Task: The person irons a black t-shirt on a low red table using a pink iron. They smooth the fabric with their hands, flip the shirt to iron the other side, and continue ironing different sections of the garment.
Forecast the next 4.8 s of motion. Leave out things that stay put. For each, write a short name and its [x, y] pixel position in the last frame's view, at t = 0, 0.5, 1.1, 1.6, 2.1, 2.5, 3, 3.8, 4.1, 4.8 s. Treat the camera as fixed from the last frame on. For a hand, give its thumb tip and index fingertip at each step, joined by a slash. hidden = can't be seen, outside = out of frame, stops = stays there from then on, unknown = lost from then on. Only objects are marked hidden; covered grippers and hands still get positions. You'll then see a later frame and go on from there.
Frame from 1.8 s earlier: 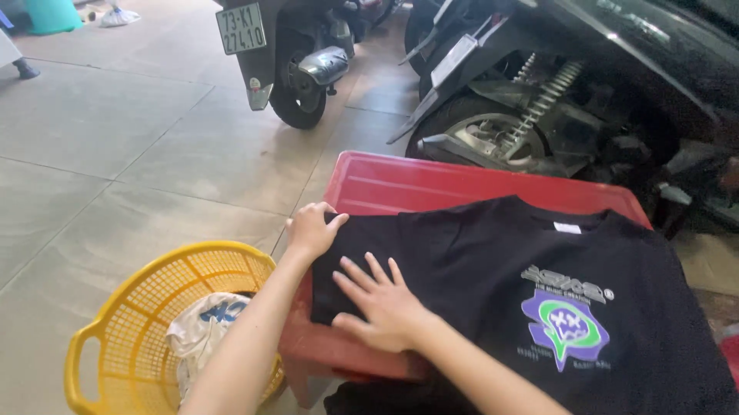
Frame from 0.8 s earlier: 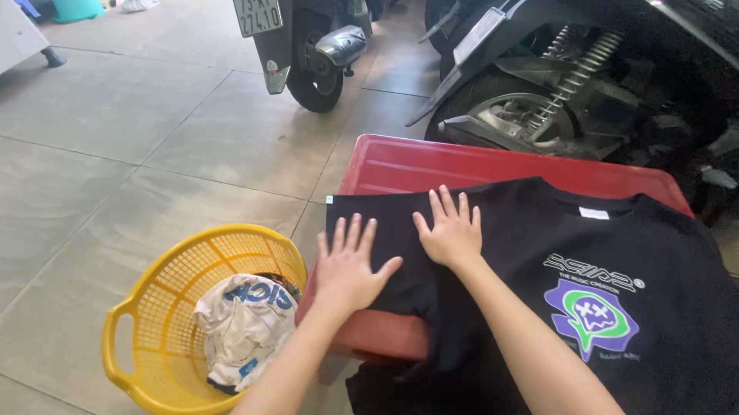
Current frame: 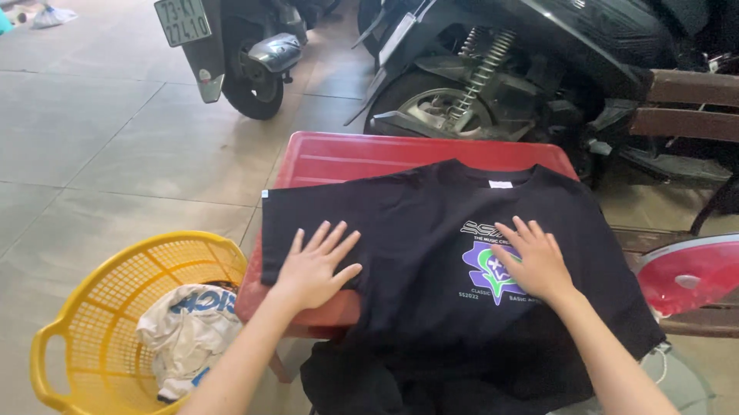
left hand: [361, 269]/[361, 238] [313, 271]/[299, 238] [287, 277]/[274, 235] [254, 271]/[249, 263] [277, 278]/[262, 280] [277, 280]/[264, 290] [260, 278]/[243, 266] [290, 285]/[274, 255] [286, 291]/[282, 259] [307, 292]/[253, 256]
right hand: [494, 248]/[499, 225] [496, 246]/[510, 227] [328, 286]/[318, 263] [316, 308]/[305, 287] [312, 312]/[308, 275] [310, 315]/[303, 286] [321, 326]/[309, 305] [327, 267]/[319, 270] [277, 253]/[262, 239] [274, 216]/[279, 188]

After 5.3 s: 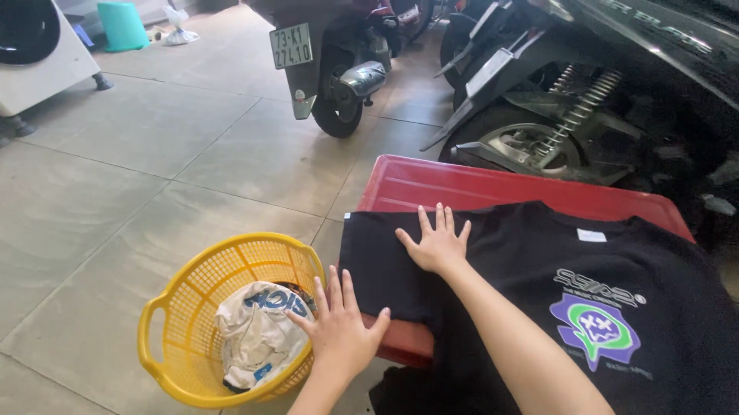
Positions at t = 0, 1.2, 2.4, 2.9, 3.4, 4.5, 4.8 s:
pink iron: hidden outside [396, 280] [382, 282] [386, 289] [383, 288] [370, 277]
left hand: [387, 311]/[342, 272] [441, 309]/[428, 264] [340, 286]/[317, 270] [351, 291]/[318, 266] [349, 302]/[314, 266] [347, 300]/[302, 263] [346, 299]/[304, 262]
right hand: [399, 231]/[424, 207] outside [383, 264]/[391, 251] [358, 270]/[383, 251] [363, 279]/[390, 257] [368, 280]/[397, 252] [352, 264]/[384, 239]

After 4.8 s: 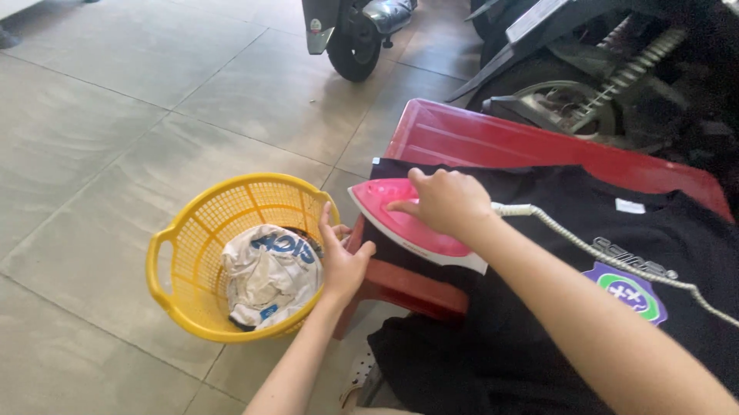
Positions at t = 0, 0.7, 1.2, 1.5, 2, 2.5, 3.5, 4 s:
black printed t-shirt: [600, 282] [600, 282] [576, 274] [600, 256] [597, 264] [597, 266] [593, 278] [585, 277]
pink iron: [416, 221] [430, 190] [512, 179] [476, 216] [445, 206] [446, 203] [432, 207] [440, 246]
left hand: [370, 245]/[328, 204] [369, 248]/[341, 208] [391, 167]/[383, 154] [381, 176]/[386, 161] [380, 173]/[370, 157] [373, 173]/[363, 167] [363, 177]/[347, 177] [362, 177]/[348, 175]
right hand: [388, 207]/[421, 185] [404, 169]/[439, 158] [488, 145]/[521, 147] [456, 174]/[460, 165] [431, 169]/[429, 164] [436, 175]/[428, 171] [412, 173]/[412, 169] [432, 224]/[419, 193]

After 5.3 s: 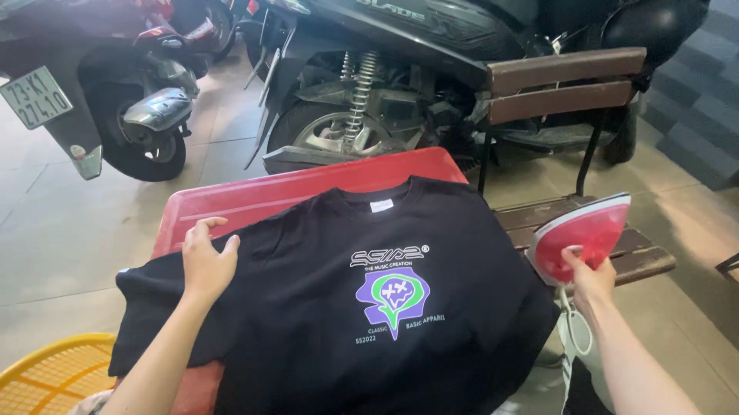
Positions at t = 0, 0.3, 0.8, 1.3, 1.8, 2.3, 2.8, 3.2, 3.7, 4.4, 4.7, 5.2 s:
black printed t-shirt: [375, 300] [375, 300] [375, 300] [380, 309] [377, 303] [346, 312] [326, 197] [313, 158] [312, 166] [248, 30] [299, 153] [325, 264]
left hand: [233, 239]/[226, 224] [218, 249]/[211, 232] [173, 321]/[174, 341] [219, 365]/[208, 376] [212, 336]/[201, 335] [52, 240]/[35, 209] outside outside outside outside outside [114, 401]/[114, 388]
right hand: [562, 251]/[575, 254] [558, 257]/[574, 254] [570, 284]/[567, 304] [557, 294]/[558, 304] [569, 287]/[569, 291] [612, 170]/[634, 177] outside outside outside outside [533, 109]/[540, 105] [525, 287]/[543, 286]

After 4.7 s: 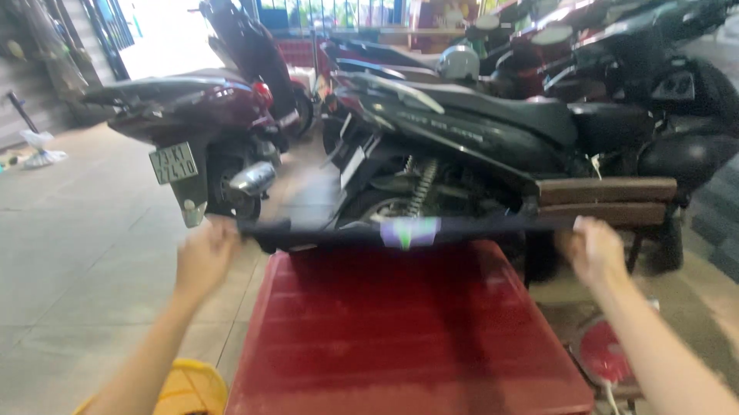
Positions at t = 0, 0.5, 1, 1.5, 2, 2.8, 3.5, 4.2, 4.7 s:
black printed t-shirt: [398, 236] [398, 326] [401, 325] [403, 326] [396, 326] stops
pink iron: [605, 349] [605, 349] [605, 349] [605, 349] [605, 349] [605, 349] [605, 349] [621, 338] [610, 327]
left hand: [231, 230]/[227, 234] [245, 407]/[244, 397] [212, 354]/[217, 369] [209, 378]/[207, 391] [336, 327]/[343, 310] [313, 350]/[303, 326] [404, 375]/[413, 349] [458, 380]/[458, 346] [458, 382]/[458, 347]
right hand: [577, 224]/[583, 222] [573, 372]/[591, 373] [579, 347]/[591, 358] [611, 383]/[624, 382] [448, 316]/[445, 303] [460, 320]/[472, 306] [469, 412]/[452, 384] [615, 361]/[630, 366] [606, 309]/[607, 316]

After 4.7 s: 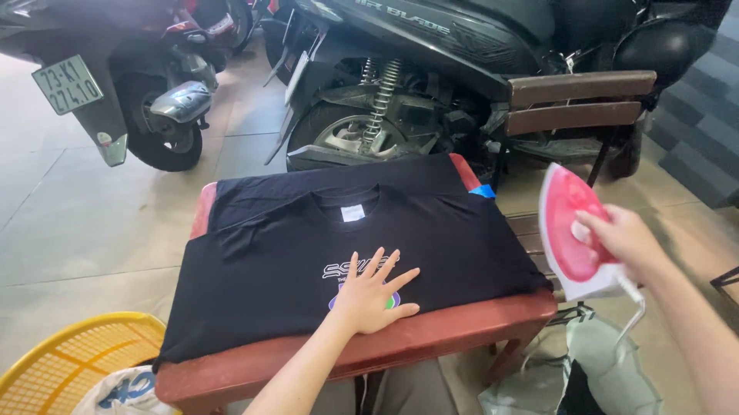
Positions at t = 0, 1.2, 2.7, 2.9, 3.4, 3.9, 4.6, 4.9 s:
pink iron: [577, 234] [477, 260] [454, 250] [443, 223] [468, 209] [444, 221] [434, 219] [438, 220]
left hand: [418, 307]/[418, 270] [416, 305]/[413, 269] [412, 310]/[412, 270] [412, 309]/[411, 270] [393, 223]/[394, 221] [396, 230]/[381, 183] [393, 236]/[380, 185] [393, 238]/[380, 185]
right hand: [576, 216]/[576, 223] [461, 219]/[475, 235] [423, 226]/[460, 233] [414, 202]/[448, 202] [439, 184]/[469, 188] [416, 197]/[444, 197] [409, 194]/[438, 195] [412, 201]/[440, 199]

